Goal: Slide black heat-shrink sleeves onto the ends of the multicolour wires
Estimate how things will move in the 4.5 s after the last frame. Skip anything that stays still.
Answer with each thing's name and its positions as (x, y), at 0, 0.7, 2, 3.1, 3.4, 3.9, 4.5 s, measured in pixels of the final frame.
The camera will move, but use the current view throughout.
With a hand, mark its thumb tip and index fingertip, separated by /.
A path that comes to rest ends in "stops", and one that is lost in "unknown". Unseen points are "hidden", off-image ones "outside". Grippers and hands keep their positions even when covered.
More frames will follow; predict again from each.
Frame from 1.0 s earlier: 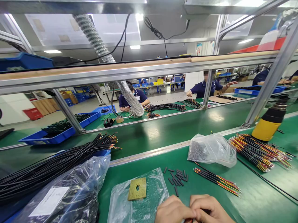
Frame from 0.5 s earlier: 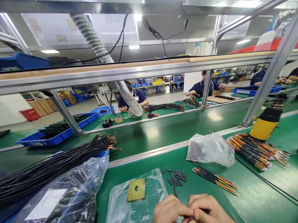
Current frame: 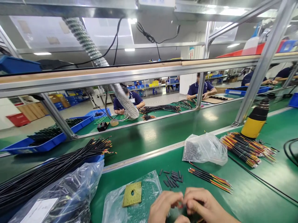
short black cable with multicolour wire ends: hidden hidden (181, 189) (178, 199) (183, 206) (184, 206) (192, 218)
right hand: (188, 197)/(187, 209) (171, 218)/(175, 217) (188, 192)/(182, 192) (183, 199)/(181, 205) (185, 204)/(180, 211) (186, 207)/(181, 216) (190, 181)/(193, 182)

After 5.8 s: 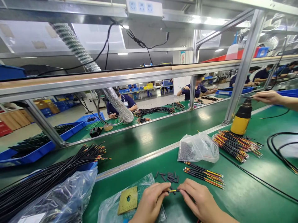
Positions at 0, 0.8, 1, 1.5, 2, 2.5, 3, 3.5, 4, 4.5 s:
short black cable with multicolour wire ends: (176, 191) (176, 192) (175, 197) (176, 199) (174, 201) (179, 212) (181, 213) (195, 221) hidden hidden
left hand: (167, 192)/(172, 187) (167, 194)/(171, 186) (170, 194)/(173, 189) (173, 201)/(178, 191) (177, 204)/(180, 201) (184, 213)/(184, 207) (185, 216)/(185, 208) (168, 190)/(175, 190) (164, 183)/(168, 185) (167, 184)/(170, 186)
right hand: (182, 189)/(177, 191) (182, 192)/(177, 193) (181, 198)/(176, 197) (177, 195)/(180, 208) (179, 200)/(181, 213) (182, 208)/(182, 222) (184, 211)/outside (191, 168)/(191, 171) (169, 216)/(177, 219) (185, 189)/(179, 187)

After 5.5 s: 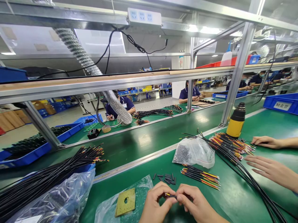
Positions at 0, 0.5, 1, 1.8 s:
short black cable with multicolour wire ends: (171, 195) (177, 204) (178, 204) hidden
left hand: (174, 198)/(176, 195) (182, 207)/(182, 204) (181, 207)/(183, 204) (173, 205)/(176, 193)
right hand: (176, 194)/(177, 204) (180, 204)/(178, 213) (179, 204)/(180, 214) (184, 176)/(183, 184)

